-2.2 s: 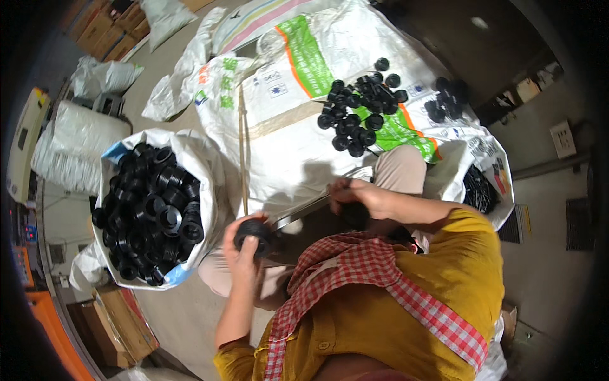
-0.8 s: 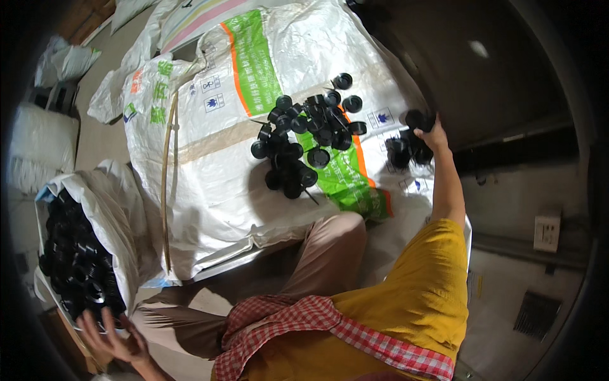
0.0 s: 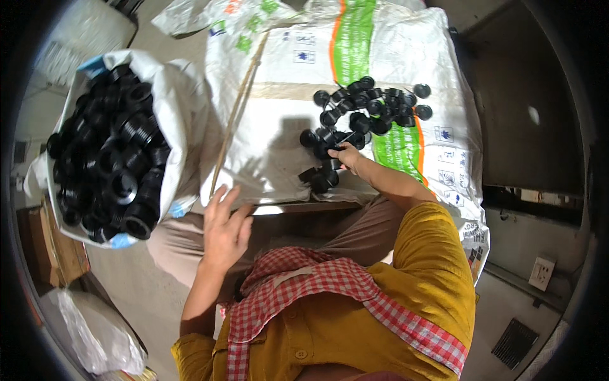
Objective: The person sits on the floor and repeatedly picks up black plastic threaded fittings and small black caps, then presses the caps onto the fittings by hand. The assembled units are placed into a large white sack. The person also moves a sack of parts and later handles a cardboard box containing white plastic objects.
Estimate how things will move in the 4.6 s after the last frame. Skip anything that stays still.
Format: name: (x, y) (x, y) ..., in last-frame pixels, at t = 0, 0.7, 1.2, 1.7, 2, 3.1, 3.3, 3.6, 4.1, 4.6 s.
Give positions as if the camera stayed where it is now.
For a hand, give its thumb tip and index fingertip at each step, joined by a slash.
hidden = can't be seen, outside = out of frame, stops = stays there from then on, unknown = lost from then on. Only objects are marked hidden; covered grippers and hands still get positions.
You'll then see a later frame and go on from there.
small bunch of black fittings: (324, 167) (279, 148) stops
pair of black fittings on a sprue: hidden (368, 121) (344, 140) (291, 176) (282, 254) (282, 228) (257, 233) (67, 156) hidden hidden
pair of black fittings on a sprue: hidden hidden hidden (323, 137) (323, 137) (323, 137) (323, 137) (325, 135) (311, 145) (272, 197)
left hand: (246, 219)/(247, 207) (260, 202)/(262, 192) (266, 212)/(270, 194) (293, 197)/(296, 183) (287, 263)/(302, 252) (288, 240)/(291, 216) (262, 243)/(263, 221) (72, 162)/(52, 149) (273, 206)/(273, 182) (271, 210)/(279, 187)
right hand: (330, 149)/(338, 144) (366, 124)/(389, 117) (339, 142)/(347, 139) (297, 221)/(302, 199) (304, 256)/(294, 242) (295, 205)/(290, 206) (314, 167)/(307, 164) (339, 135)/(342, 132) (314, 155)/(313, 157) (310, 207)/(310, 192)

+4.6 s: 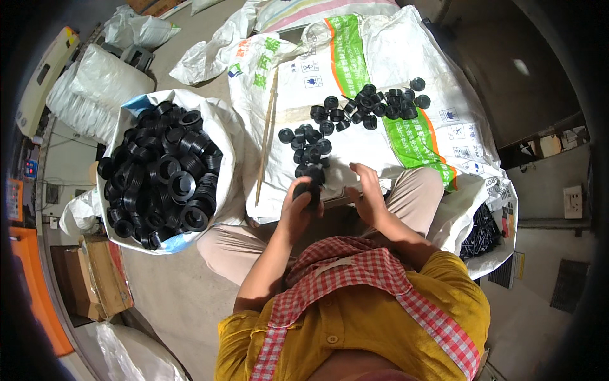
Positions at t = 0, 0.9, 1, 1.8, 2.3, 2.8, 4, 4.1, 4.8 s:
pair of black fittings on a sprue: (308, 188) (295, 263) (305, 250) (130, 172) hidden hidden hidden hidden hidden
pair of black fittings on a sprue: hidden hidden hidden (324, 138) (328, 143) (322, 224) (258, 216) (219, 197) hidden
left hand: (309, 197)/(313, 181) (290, 265)/(294, 248) (303, 254)/(306, 232) (136, 175)/(119, 156) (289, 170)/(287, 162) (327, 233)/(326, 217) (271, 218)/(258, 198) (240, 206)/(218, 186) (102, 200)/(87, 201)
right hand: (342, 191)/(339, 179) (385, 229)/(389, 232) (371, 194)/(374, 202) (330, 140)/(328, 138) (346, 150)/(342, 148) (338, 226)/(320, 210) (409, 185)/(406, 172) (428, 185)/(425, 172) (405, 128)/(406, 111)

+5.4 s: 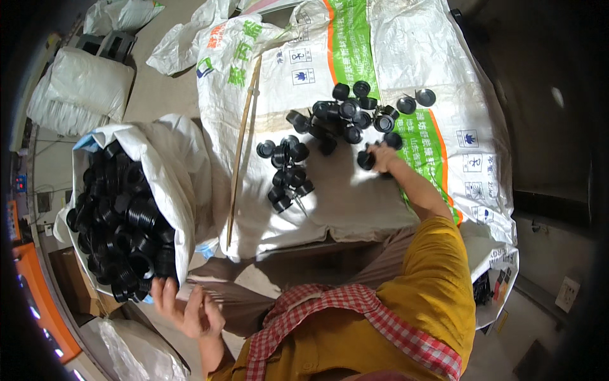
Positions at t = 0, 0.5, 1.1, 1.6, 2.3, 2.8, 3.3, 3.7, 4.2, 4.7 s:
large white woven sack of black fittings: (133, 208) (133, 208) (133, 208) (133, 208) (133, 208) (133, 208) (135, 215) (111, 218) (116, 227) (111, 241)
pair of black fittings on a sprue: (373, 163) (309, 204) (285, 283) (275, 323) (235, 326) (86, 175) hidden hidden hidden hidden
pair of black fittings on a sprue: (388, 143) (347, 176) stops
left hand: (199, 295)/(196, 287) (296, 226)/(289, 212) (286, 285)/(287, 272) (270, 325)/(271, 319) (243, 325)/(235, 328) (94, 177)/(76, 159) (93, 229)/(99, 226) (64, 256)/(67, 257) (71, 281)/(57, 281) (148, 308)/(148, 307)
right hand: (375, 168)/(369, 151) (325, 212)/(317, 202) (300, 300)/(297, 286) (346, 328)/(346, 323) (373, 234)/(363, 226) (397, 209)/(393, 186) (162, 132)/(170, 132) (152, 49)/(164, 49) (262, 66)/(269, 63) (350, 180)/(353, 172)

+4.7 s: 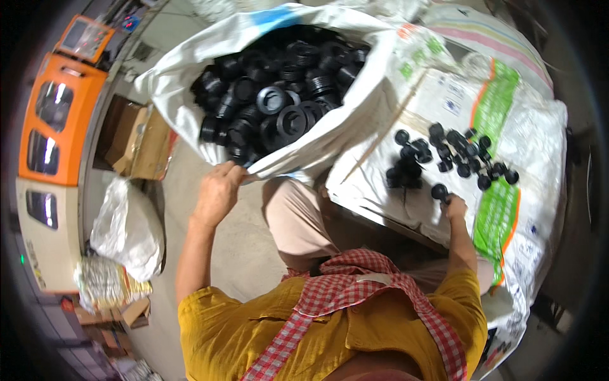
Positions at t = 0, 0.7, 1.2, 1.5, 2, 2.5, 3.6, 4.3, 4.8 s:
pair of black fittings on a sprue: (443, 195) (431, 207) (368, 260) (379, 276) (403, 263) (340, 190) hidden hidden hidden
pair of black fittings on a sprue: hidden hidden (414, 192) (414, 192) (414, 192) (414, 192) (407, 187) (382, 262) (396, 274)
left hand: (238, 177)/(241, 176) (187, 148)/(184, 144) (375, 259)/(385, 246) (362, 269)/(373, 269) (397, 268)/(415, 248) (338, 203)/(354, 190) (378, 211)/(387, 193) (383, 260)/(394, 251) (392, 272)/(407, 255)
right hand: (441, 205)/(446, 201) (434, 207)/(440, 206) (392, 262)/(387, 256) (383, 287)/(385, 290) (428, 245)/(435, 231) (502, 337)/(505, 336) (420, 205)/(426, 194) (399, 263)/(403, 251) (424, 250)/(422, 238)

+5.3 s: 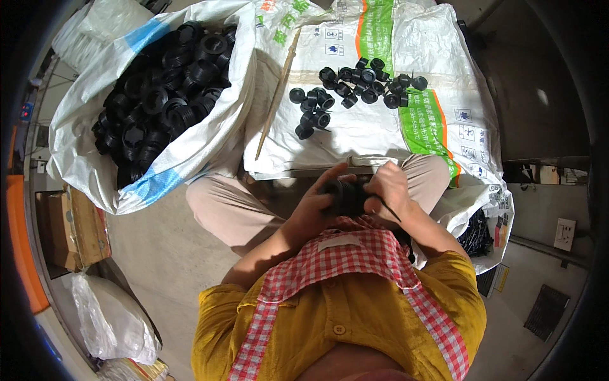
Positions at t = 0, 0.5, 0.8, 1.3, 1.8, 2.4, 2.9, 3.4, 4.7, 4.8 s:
pair of black fittings on a sprue: (344, 197) (162, 129) hidden hidden hidden hidden hidden hidden hidden hidden
pair of black fittings on a sprue: (317, 119) (317, 119) (317, 119) (321, 127) (321, 180) (334, 196) (330, 174) (299, 151) hidden hidden
pair of black fittings on a sprue: hidden hidden hidden hidden (302, 114) (302, 114) (302, 114) (302, 114) (312, 160) (321, 157)
left hand: (343, 202)/(351, 178) (170, 126)/(150, 98) (250, 143)/(239, 108) (299, 158)/(299, 141) (319, 187)/(333, 172) (321, 203)/(329, 189) (350, 201)/(353, 179) (323, 176)/(328, 159) (293, 163)/(298, 145) (299, 163)/(306, 142)
right hand: (357, 205)/(370, 189) (482, 203)/(477, 218) (453, 169)/(462, 157) (328, 134)/(329, 139) (340, 189)/(337, 169) (342, 204)/(345, 199) (348, 151)/(344, 156) (330, 136)/(323, 131) (478, 196)/(488, 188) (485, 205)/(504, 191)

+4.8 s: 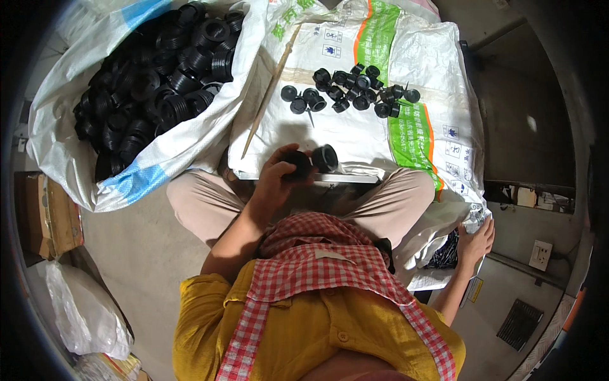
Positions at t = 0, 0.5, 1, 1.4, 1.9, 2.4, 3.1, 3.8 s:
pair of black fittings on a sprue: (309, 162) (309, 202) (314, 188) (325, 191) hidden hidden hidden hidden
pair of black fittings on a sprue: (307, 105) (307, 105) (307, 105) (307, 105) (307, 105) (305, 102) (326, 169) (279, 196)
left hand: (290, 167)/(298, 146) (310, 211)/(319, 201) (305, 191)/(313, 163) (335, 211)/(342, 188) (157, 68)/(130, 39) (297, 160)/(303, 148) (320, 178)/(326, 166) (281, 187)/(291, 169)
right hand: (465, 222)/(486, 211) (330, 216)/(333, 205) (364, 182)/(355, 189) (347, 176)/(341, 160) (481, 233)/(502, 221) (318, 114)/(316, 97) (347, 177)/(334, 164) (376, 200)/(368, 207)

